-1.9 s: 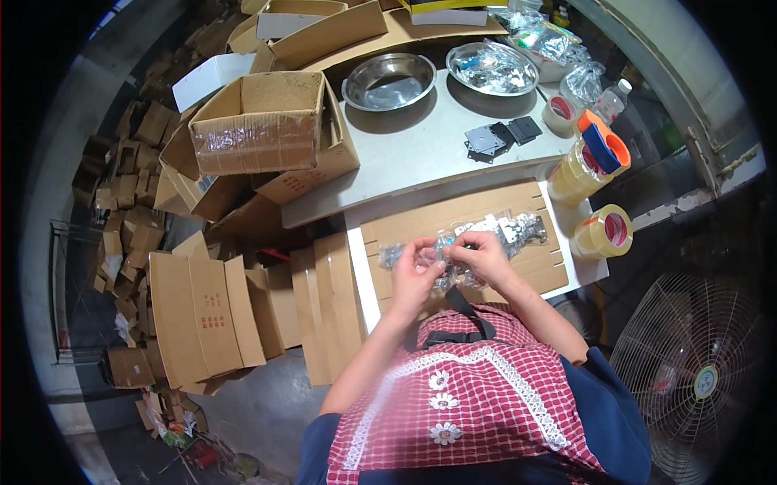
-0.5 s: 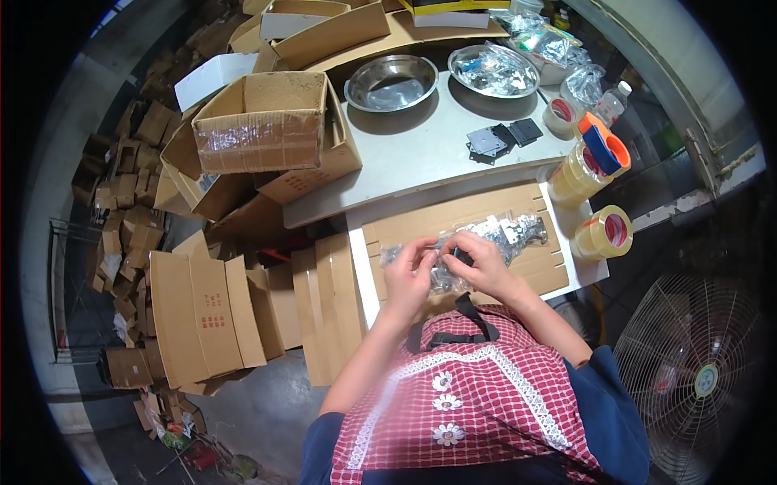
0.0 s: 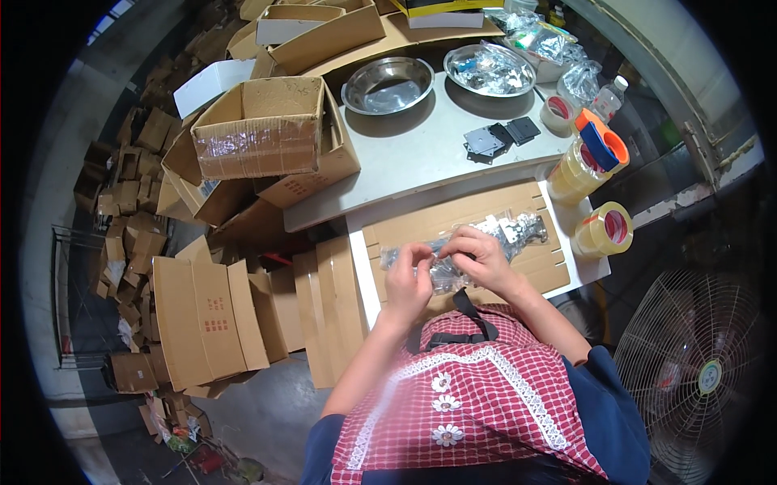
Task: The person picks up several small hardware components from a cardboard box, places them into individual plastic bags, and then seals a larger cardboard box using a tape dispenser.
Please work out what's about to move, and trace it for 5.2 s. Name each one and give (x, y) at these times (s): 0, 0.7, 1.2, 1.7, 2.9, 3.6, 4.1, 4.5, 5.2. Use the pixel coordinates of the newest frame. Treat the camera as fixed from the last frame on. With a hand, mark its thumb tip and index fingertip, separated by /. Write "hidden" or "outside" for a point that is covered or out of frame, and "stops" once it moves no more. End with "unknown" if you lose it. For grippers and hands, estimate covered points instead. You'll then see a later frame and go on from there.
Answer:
small clear bag of tan parts: hidden hidden hidden hidden hidden (520, 270) (541, 296) (515, 291) (480, 289)
small clear bag of dark hardware: (446, 273) (443, 271) (449, 272) (450, 273) (461, 272) (513, 269) (541, 292) (518, 278) (521, 263)
left hand: (427, 259)/(426, 250) (426, 257)/(423, 248) (434, 259)/(430, 250) (424, 260)/(419, 250) (442, 260)/(441, 262) (435, 260)/(430, 263) (444, 239)/(436, 231) (510, 261)/(522, 270) (487, 274)/(494, 272)
right hand: (457, 256)/(445, 252) (446, 257)/(443, 250) (448, 254)/(443, 250) (444, 250)/(443, 253) (451, 256)/(447, 254) (516, 247)/(510, 246) (540, 269)/(534, 265) (523, 265)/(515, 248) (531, 268)/(524, 240)

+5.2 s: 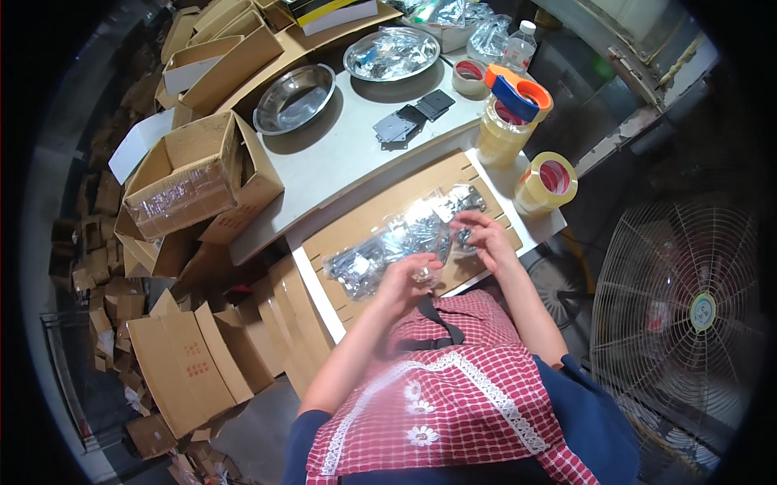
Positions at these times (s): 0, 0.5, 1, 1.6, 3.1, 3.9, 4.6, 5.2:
small clear bag of tan parts: (424, 276) (400, 291) (403, 292) (381, 317) (326, 298) (353, 258) stops
small clear bag of dark hardware: (463, 239) (488, 232) (458, 244) hidden hidden hidden hidden hidden
small clear bag with white part: hidden hidden hidden hidden (353, 252) (472, 237) (440, 212) (413, 225)
left hand: (425, 260)/(435, 255) (403, 269)/(403, 271) (412, 288)/(401, 274) (361, 297)/(375, 302) (324, 301)/(321, 292) (370, 272)/(370, 255) (396, 267)/(384, 242) (368, 265)/(369, 254)
right hand: (474, 242)/(460, 215) (488, 230)/(487, 219) (461, 245)/(459, 234) (394, 308)/(402, 299) (365, 266)/(356, 263) (471, 218)/(471, 213) (446, 221)/(434, 205) (418, 234)/(411, 226)

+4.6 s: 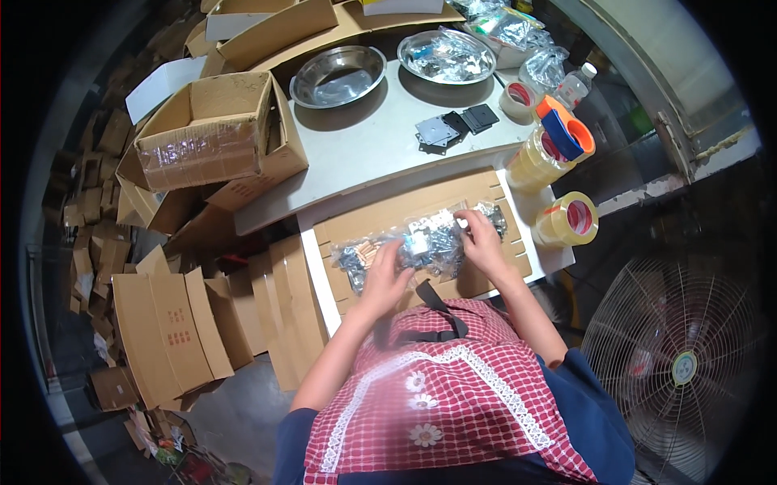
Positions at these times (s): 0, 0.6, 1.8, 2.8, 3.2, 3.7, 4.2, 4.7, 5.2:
small clear bag of dark hardware: hidden hidden (467, 274) (475, 291) (495, 258) (472, 265) (482, 258) stops
small clear bag with white part: (463, 224) (437, 232) hidden hidden hidden hidden hidden hidden hidden
left hand: (409, 270)/(402, 242) (381, 263)/(384, 251) (421, 274)/(419, 248) (412, 277)/(411, 272) (417, 276)/(415, 265) (409, 314)/(410, 290) (408, 306)/(409, 291) (412, 310)/(412, 289) (410, 305)/(412, 283)
right hand: (466, 234)/(459, 216) (440, 242)/(435, 233) (464, 245)/(469, 241) (471, 270)/(475, 266) (480, 248)/(495, 248) (470, 268)/(469, 248) (483, 214)/(468, 203) (462, 255)/(454, 240) (449, 294)/(444, 287)

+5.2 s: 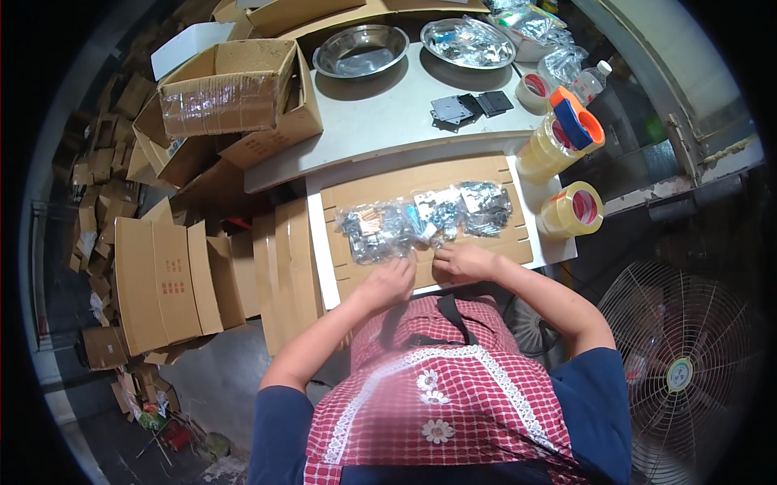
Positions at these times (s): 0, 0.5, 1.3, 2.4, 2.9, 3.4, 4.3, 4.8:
flat slotted cardboard box blank: (426, 226) (424, 225) (423, 223) (426, 232) (431, 224) (444, 219) (437, 216) (437, 214)
left hand: (407, 279)/(412, 257) (411, 282)/(410, 276) (416, 282)/(411, 278) (395, 281)/(388, 279) (386, 217)/(383, 198) (386, 226)/(386, 200) (381, 215)/(379, 195) (373, 214)/(372, 199)
right hand: (448, 272)/(444, 265) (444, 273)/(433, 260) (436, 273)/(428, 259) (441, 274)/(444, 271) (418, 267)/(427, 265) (534, 255)/(534, 250) (518, 269)/(518, 255) (511, 268)/(519, 251)

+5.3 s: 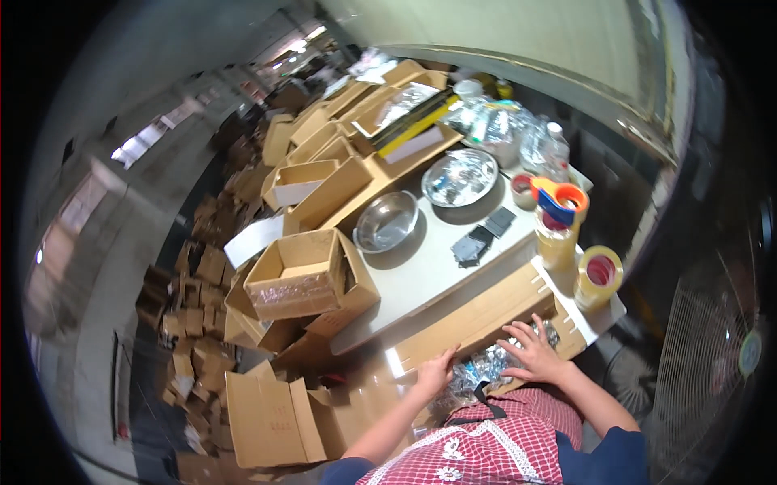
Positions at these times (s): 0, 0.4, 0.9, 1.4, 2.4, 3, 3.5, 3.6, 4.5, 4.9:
flat slotted cardboard box blank: (486, 339) (482, 339) (479, 336) (482, 338) (474, 346) (474, 354) (476, 346) (476, 344) (483, 346) (486, 339)
left hand: (450, 364)/(457, 344) (459, 357)/(462, 345) (473, 362)/(470, 348) (473, 399)/(472, 367) (486, 395)/(474, 347) (498, 384)/(473, 340) (502, 381)/(471, 340) (503, 381)/(473, 340) (485, 395)/(464, 358) (491, 395)/(467, 351)
right hand: (505, 372)/(504, 341) (518, 329)/(514, 320) (505, 350)/(510, 331) (518, 379)/(505, 345) (526, 372)/(488, 340) (517, 375)/(487, 331) (510, 380)/(483, 340) (508, 381)/(483, 341) (495, 387)/(472, 349) (487, 393)/(474, 351)

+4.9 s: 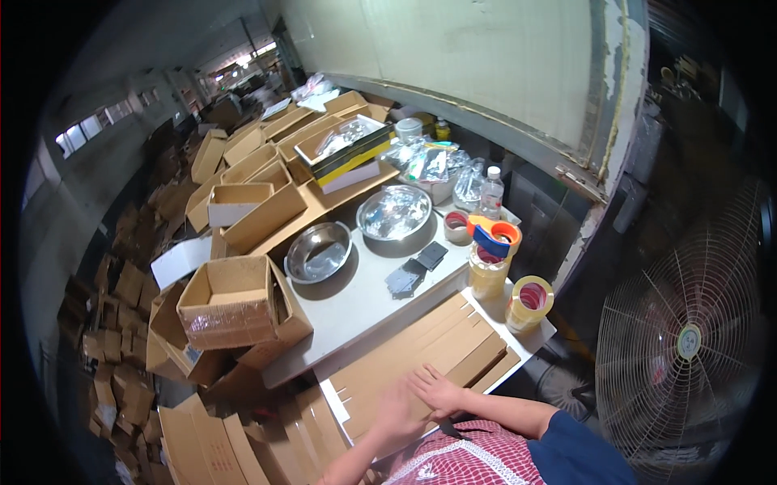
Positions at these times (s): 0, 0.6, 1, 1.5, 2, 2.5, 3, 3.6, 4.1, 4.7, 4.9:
flat slotted cardboard box blank: (419, 369) (419, 368) (424, 374) (431, 374) (430, 371) (426, 365) (432, 364) (435, 361) (427, 368) (427, 369) (418, 372)
left hand: (431, 420)/(401, 381) (418, 424)/(397, 386) (408, 425)/(391, 381) (397, 419)/(388, 378) (397, 418)/(385, 375) (388, 418)/(380, 371) (401, 421)/(384, 372) (406, 411)/(395, 372) (401, 416)/(386, 373) (402, 422)/(393, 377) (407, 424)/(396, 377)
right hand: (427, 419)/(408, 380) (490, 370)/(506, 347) (497, 374)/(502, 361) (509, 380)/(503, 369) (497, 390)/(497, 367) (465, 406)/(461, 389) (460, 400)/(457, 402) (455, 381)/(456, 381) (494, 376)/(503, 367) (445, 394)/(439, 362) (421, 396)/(412, 368)

